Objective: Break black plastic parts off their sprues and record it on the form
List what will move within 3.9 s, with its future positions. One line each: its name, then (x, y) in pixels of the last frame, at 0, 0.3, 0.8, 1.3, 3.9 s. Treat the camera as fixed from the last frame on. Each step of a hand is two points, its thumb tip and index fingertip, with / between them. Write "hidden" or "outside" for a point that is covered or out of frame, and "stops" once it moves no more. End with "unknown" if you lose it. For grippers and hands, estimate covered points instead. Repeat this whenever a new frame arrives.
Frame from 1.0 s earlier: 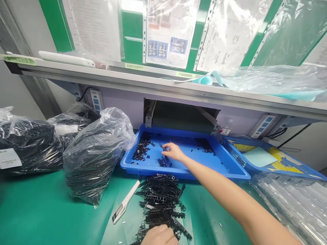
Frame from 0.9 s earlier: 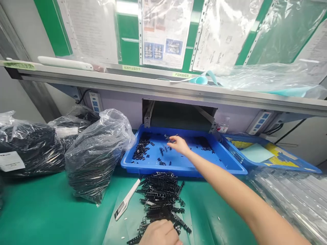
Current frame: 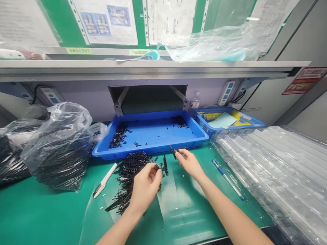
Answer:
black plastic sprue with parts: (165, 163) (167, 168) (175, 177) (173, 182) (170, 172)
left hand: (162, 171)/(161, 171) (162, 166)/(161, 165) (167, 173)/(166, 178) (161, 167)/(159, 172) (159, 166)/(158, 174)
right hand: (174, 156)/(172, 156) (176, 168)/(168, 158) (168, 172)/(162, 175) (170, 189)/(179, 189) (172, 172)/(172, 174)

